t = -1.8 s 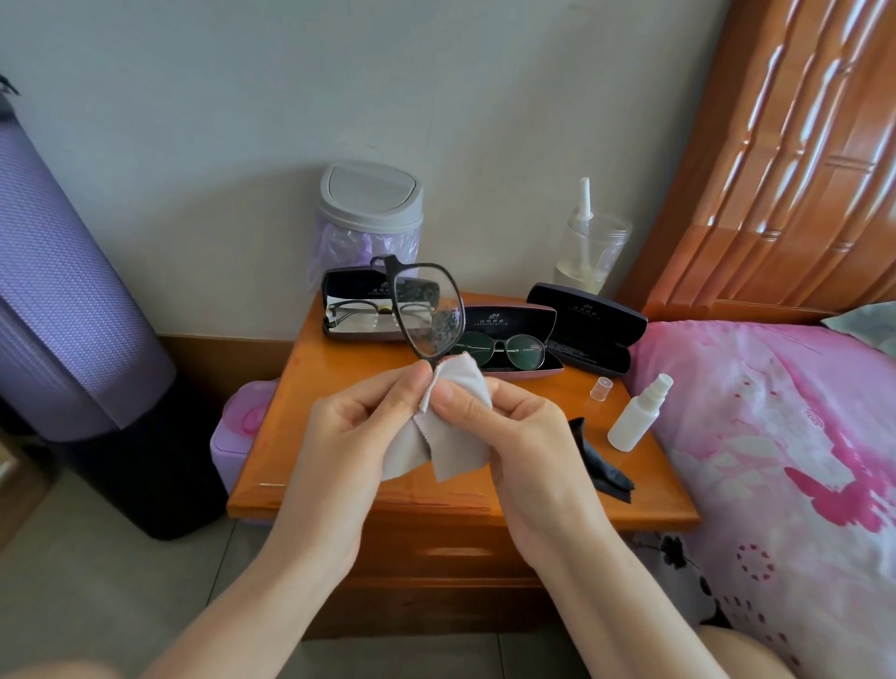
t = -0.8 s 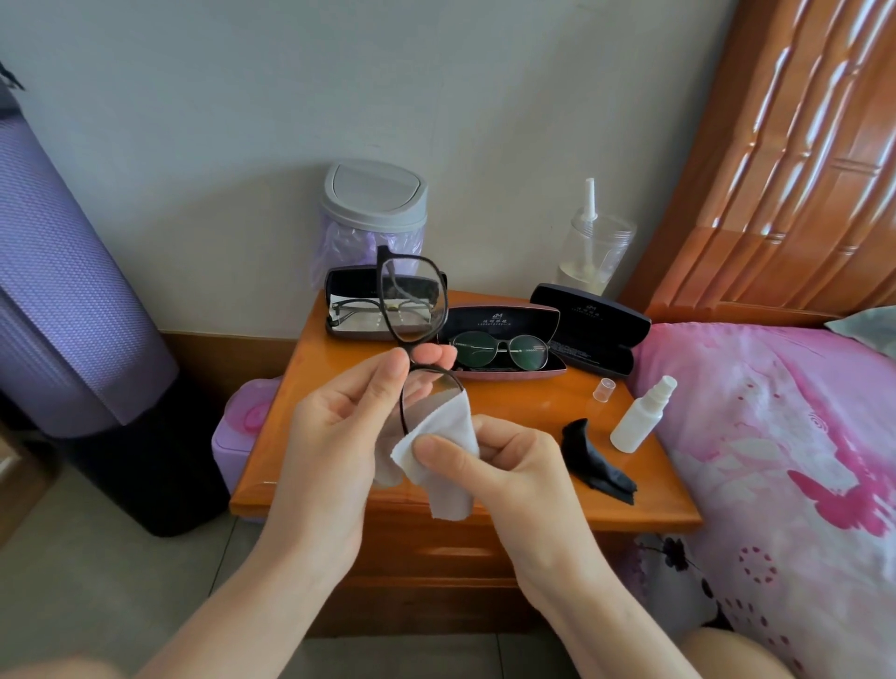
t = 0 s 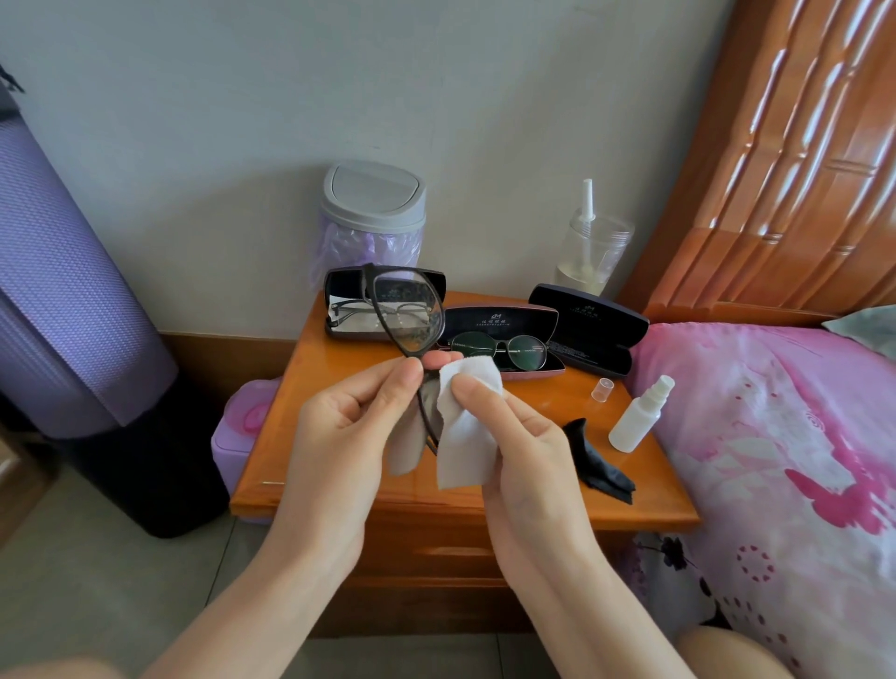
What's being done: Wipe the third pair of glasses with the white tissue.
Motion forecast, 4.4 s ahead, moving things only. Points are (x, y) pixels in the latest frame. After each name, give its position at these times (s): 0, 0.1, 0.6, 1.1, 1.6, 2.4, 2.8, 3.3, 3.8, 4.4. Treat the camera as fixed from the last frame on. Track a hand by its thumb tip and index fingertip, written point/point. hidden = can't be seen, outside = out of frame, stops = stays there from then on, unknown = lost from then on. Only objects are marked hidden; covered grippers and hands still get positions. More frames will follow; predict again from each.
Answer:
white tissue: (454, 420) (460, 425) (441, 457) (440, 426) (435, 450) (433, 437) (429, 454) (446, 433) (433, 473) (441, 432)
left hand: (416, 369)/(450, 352) (414, 366)/(448, 356) (408, 371)/(444, 371) (421, 371)/(455, 360) (391, 365)/(425, 358) (405, 371)/(439, 362) (400, 364)/(440, 364) (411, 367)/(451, 370) (396, 363)/(432, 357) (419, 375)/(453, 378)
right hand: (458, 380)/(425, 397) (464, 387)/(432, 404) (432, 446)/(408, 457) (438, 382)/(410, 382) (417, 445)/(404, 460) (406, 400)/(398, 417) (407, 432)/(402, 447) (442, 395)/(414, 399) (428, 447)/(402, 460) (435, 395)/(404, 405)

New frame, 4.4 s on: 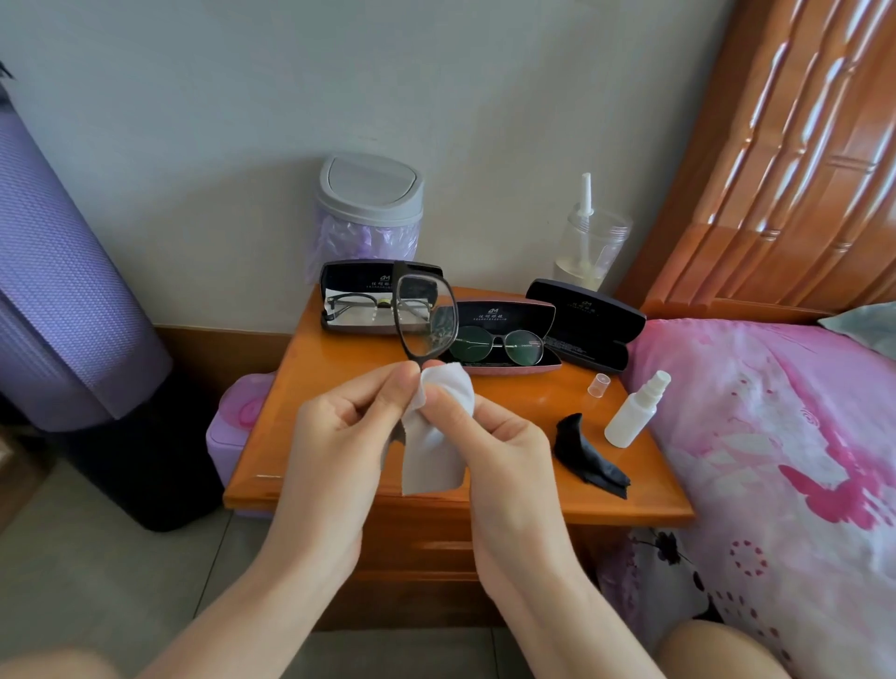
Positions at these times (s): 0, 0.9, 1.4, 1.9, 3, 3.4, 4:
black thick-framed glasses: (421, 365) (411, 359) (406, 357) (403, 355) (463, 384) (454, 385) (464, 394)
white tissue: (435, 426) (450, 427) (422, 468) (505, 402) (487, 368) (476, 362) (484, 366)
left hand: (414, 368)/(449, 371) (398, 357)/(438, 356) (387, 359)/(422, 364) (387, 343)/(434, 347) (458, 375)/(459, 334) (451, 387)/(454, 370) (467, 389)/(465, 386)
right hand: (430, 388)/(399, 398) (448, 391)/(417, 412) (409, 456)/(391, 464) (527, 392)/(490, 385) (476, 357)/(463, 352) (481, 355)/(455, 346) (483, 341)/(457, 350)

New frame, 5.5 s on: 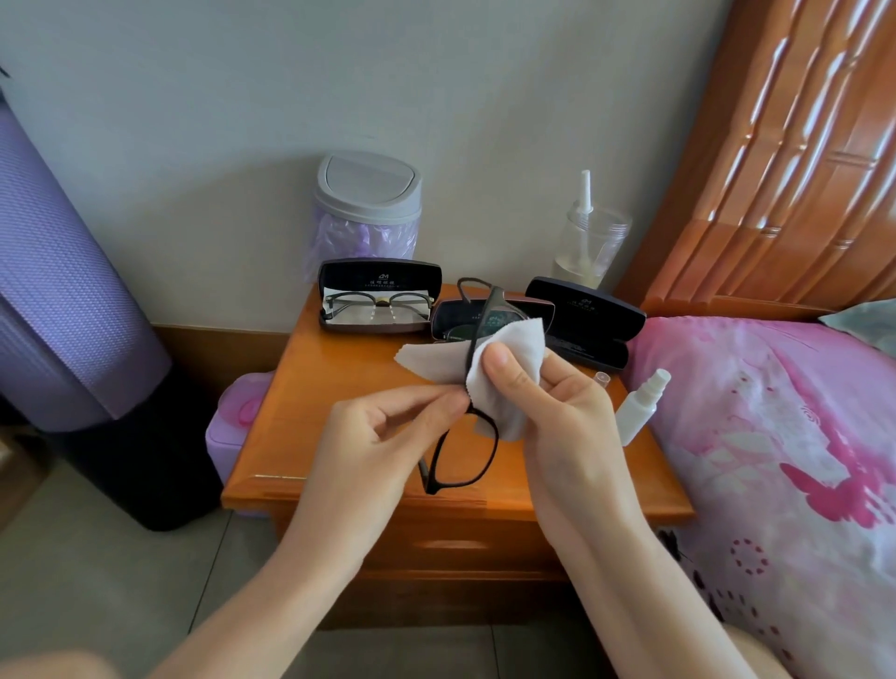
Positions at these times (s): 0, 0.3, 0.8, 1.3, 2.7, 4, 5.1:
white tissue: (491, 372) (486, 376) (483, 356) (482, 372) (485, 365) (493, 353) (492, 350)
right hand: (495, 351)/(468, 343) (479, 376)/(459, 360) (483, 325)/(459, 332) (473, 365)/(453, 361) (480, 339)/(459, 349) (492, 315)/(469, 326) (494, 313)/(475, 335)

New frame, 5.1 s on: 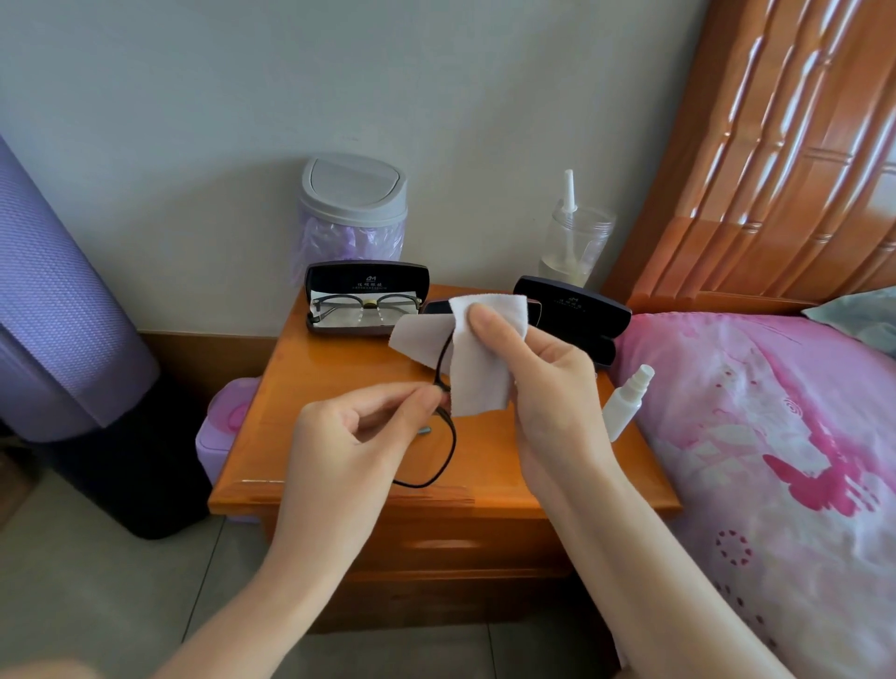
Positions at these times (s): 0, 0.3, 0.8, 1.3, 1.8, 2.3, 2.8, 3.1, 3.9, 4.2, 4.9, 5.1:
black thick-framed glasses: (444, 395) (439, 393) (431, 384) (443, 392) (434, 386) (441, 393) (432, 389) (433, 389) (446, 400) (440, 394) (430, 384) (429, 380)
white tissue: (473, 350) (485, 360) (471, 387) (472, 373) (473, 390) (456, 364) (455, 367) (474, 382) (478, 393) (466, 384) (485, 364) (476, 390)
left hand: (440, 395)/(450, 378) (440, 392)/(452, 380) (425, 384)/(433, 361) (441, 390)/(452, 379) (433, 385)/(441, 374) (441, 396)/(456, 377) (431, 389)/(446, 369) (425, 387)/(434, 363) (452, 398)/(463, 381) (444, 402)/(454, 374) (424, 378)/(442, 374) (424, 377)/(439, 365)
right hand: (475, 313)/(456, 335) (495, 324)/(471, 344) (479, 361)/(451, 373) (477, 346)/(457, 355) (479, 366)/(444, 389) (452, 347)/(434, 360) (436, 351)/(429, 371) (442, 379)/(440, 387) (449, 384)/(447, 393) (445, 364)/(438, 371) (492, 336)/(473, 349) (476, 370)/(455, 376)

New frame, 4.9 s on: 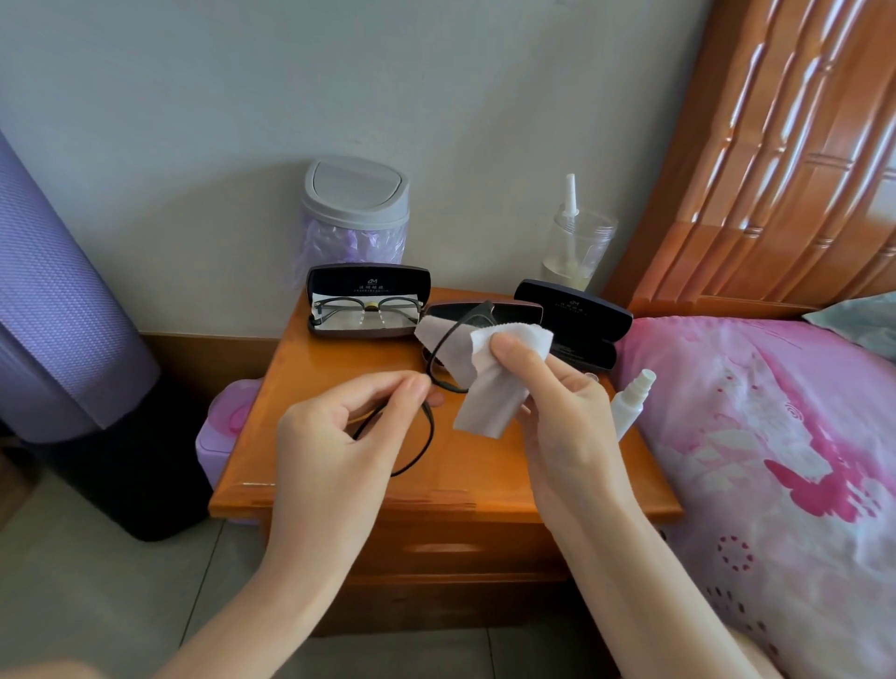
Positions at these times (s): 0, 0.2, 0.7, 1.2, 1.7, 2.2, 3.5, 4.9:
black thick-framed glasses: (433, 388) (431, 385) (447, 396) (436, 393) (443, 393) (446, 398) (438, 390) (448, 399)
white tissue: (487, 368) (479, 395) (481, 354) (463, 400) (496, 407) (476, 361) (484, 387) (502, 372)
left hand: (426, 382)/(445, 378) (427, 381)/(442, 369) (444, 394)/(457, 377) (433, 393)/(448, 376) (443, 391)/(451, 378) (447, 400)/(459, 380) (436, 389)/(445, 372) (445, 399)/(462, 394)
right hand: (495, 341)/(475, 353) (479, 374)/(457, 380) (488, 321)/(467, 326) (452, 382)/(439, 388) (485, 390)/(469, 392) (480, 330)/(463, 335) (511, 360)/(479, 377) (513, 354)/(490, 366)

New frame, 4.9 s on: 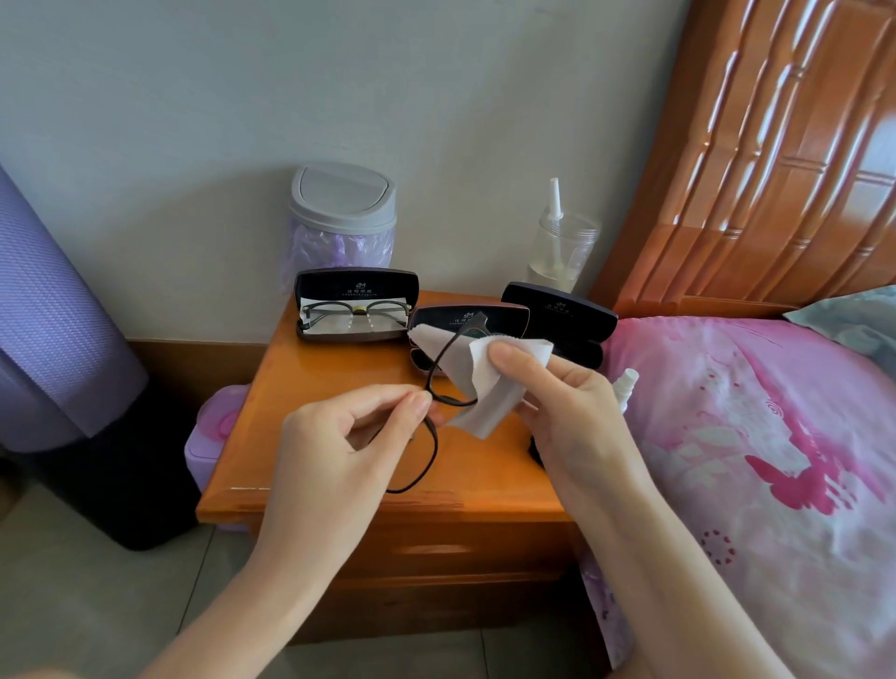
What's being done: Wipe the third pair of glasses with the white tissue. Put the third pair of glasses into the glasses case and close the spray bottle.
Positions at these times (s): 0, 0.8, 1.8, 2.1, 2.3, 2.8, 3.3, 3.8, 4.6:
black thick-framed glasses: (431, 400) (422, 399) (415, 402) (414, 403) (412, 404) (420, 388) (461, 361) (475, 381) (587, 324)
white tissue: (484, 372) (455, 360) (494, 453) stops
left hand: (429, 400)/(446, 395) (422, 401)/(434, 378) (414, 398)/(427, 399) (414, 402)/(431, 403) (413, 400)/(426, 398) (425, 373)/(428, 360) (356, 339)/(373, 331) (386, 351)/(419, 348) (533, 394)/(542, 379)
right hand: (495, 355)/(474, 367) (457, 328)/(446, 331) (518, 321)/(493, 313) (496, 361)/(481, 349) (497, 369)/(483, 360) (519, 360)/(495, 356) (559, 351)/(535, 347) (571, 370)/(545, 365) (648, 323)/(638, 320)

